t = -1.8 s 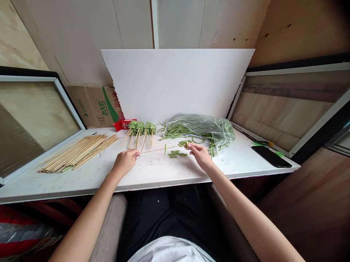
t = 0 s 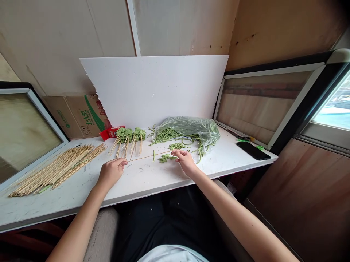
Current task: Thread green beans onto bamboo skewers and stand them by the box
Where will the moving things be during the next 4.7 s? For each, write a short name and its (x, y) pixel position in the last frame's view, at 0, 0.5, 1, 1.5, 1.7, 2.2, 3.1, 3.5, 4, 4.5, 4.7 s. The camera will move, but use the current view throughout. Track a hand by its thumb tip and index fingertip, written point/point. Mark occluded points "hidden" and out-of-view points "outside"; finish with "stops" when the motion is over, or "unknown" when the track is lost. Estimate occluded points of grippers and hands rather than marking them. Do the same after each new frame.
green bean piece: (154, 156) (161, 156) (162, 155) (153, 150) (153, 151) (152, 153) (150, 155) (152, 157) (155, 159) stops
green bean piece: (172, 152) (166, 156) (164, 155) (155, 150) (155, 150) (154, 151) (152, 154) (154, 155) (156, 158) stops
left hand: (120, 166)/(127, 164) (125, 164)/(131, 165) (127, 165)/(133, 165) (123, 163)/(127, 163) (123, 163)/(127, 163) (125, 164)/(128, 166) (126, 171)/(127, 173) (127, 171)/(128, 173) stops
right hand: (173, 150)/(171, 153) (167, 154)/(167, 157) (166, 154)/(166, 156) (165, 162)/(162, 161) (164, 161)/(163, 161) (163, 163)/(163, 163) (168, 162)/(167, 163) (176, 148)/(173, 151) stops

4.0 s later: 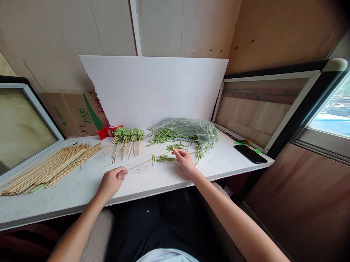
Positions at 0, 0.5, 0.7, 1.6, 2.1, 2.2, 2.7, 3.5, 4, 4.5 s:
green bean piece: (174, 151) (173, 151) (173, 152) (170, 154) (169, 155) (164, 159) (157, 158) stops
right hand: (175, 149)/(172, 153) (174, 150)/(171, 152) (174, 151)/(171, 153) (171, 154)/(170, 156) (168, 155)/(167, 158) (165, 157)/(165, 160) (161, 158)/(160, 160) (173, 158)/(169, 159) (172, 152)/(173, 154) (174, 150)/(173, 153)

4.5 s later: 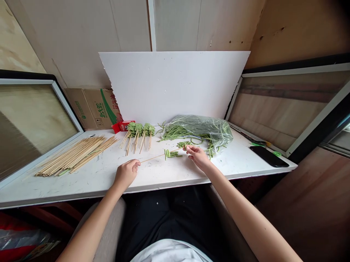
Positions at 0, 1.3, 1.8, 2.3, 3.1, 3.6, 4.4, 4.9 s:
green bean piece: (186, 148) (183, 151) (183, 152) (171, 157) (169, 150) (168, 150) (169, 152) (170, 153)
right hand: (186, 147)/(184, 150) (184, 149)/(183, 151) (183, 151)/(182, 153) (177, 155)/(177, 157) (181, 155)/(178, 150) (181, 150)/(181, 152) (185, 147)/(184, 150) (185, 147)/(184, 150)

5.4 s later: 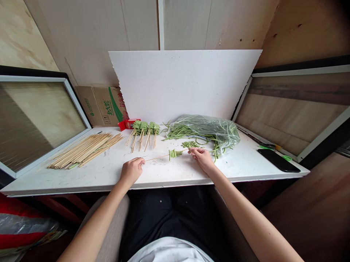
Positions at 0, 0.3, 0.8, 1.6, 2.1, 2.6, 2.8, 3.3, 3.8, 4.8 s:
bamboo skewer: (166, 155) (166, 156) (167, 155) (167, 157) (161, 148) (161, 149) (161, 148) (164, 151) (165, 153) (166, 154)
green bean piece: (170, 155) (169, 156) (170, 154) (173, 156) (165, 146) (166, 147) (165, 147) (167, 149) (170, 152) (170, 153)
green bean piece: (189, 150) (189, 151) (189, 150) (178, 154) (171, 144) (172, 145) (171, 144) (173, 147) (176, 150) (176, 151)

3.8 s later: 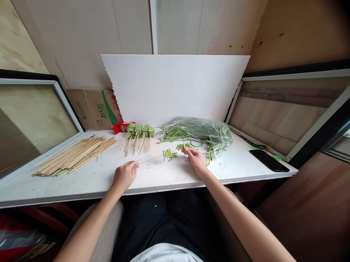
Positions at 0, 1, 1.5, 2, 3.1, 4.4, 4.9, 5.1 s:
green bean piece: (184, 149) (183, 150) (184, 151) (183, 151) (174, 153) (171, 153) stops
right hand: (186, 148)/(183, 149) (184, 148)/(181, 151) (183, 149)/(182, 153) (183, 149)/(182, 151) (176, 151)/(175, 154) (183, 148)/(181, 151) stops

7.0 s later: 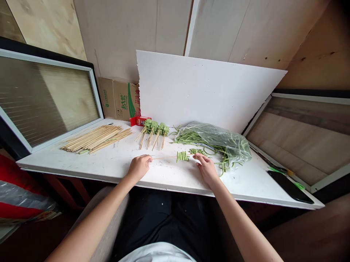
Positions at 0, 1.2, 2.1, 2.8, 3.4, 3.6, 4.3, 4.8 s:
green bean piece: (195, 156) (185, 152) (186, 154) (186, 155) (186, 157) (186, 155) (187, 156) hidden
green bean piece: hidden hidden (199, 155) (197, 156) (196, 157) (197, 155) (189, 156) (186, 150)
right hand: (197, 154)/(194, 155) (188, 159)/(186, 159) (200, 154)/(196, 154) (199, 154)/(195, 155) (197, 155)/(195, 158) (199, 154)/(195, 156) (191, 154)/(189, 158) (188, 158)/(185, 156)

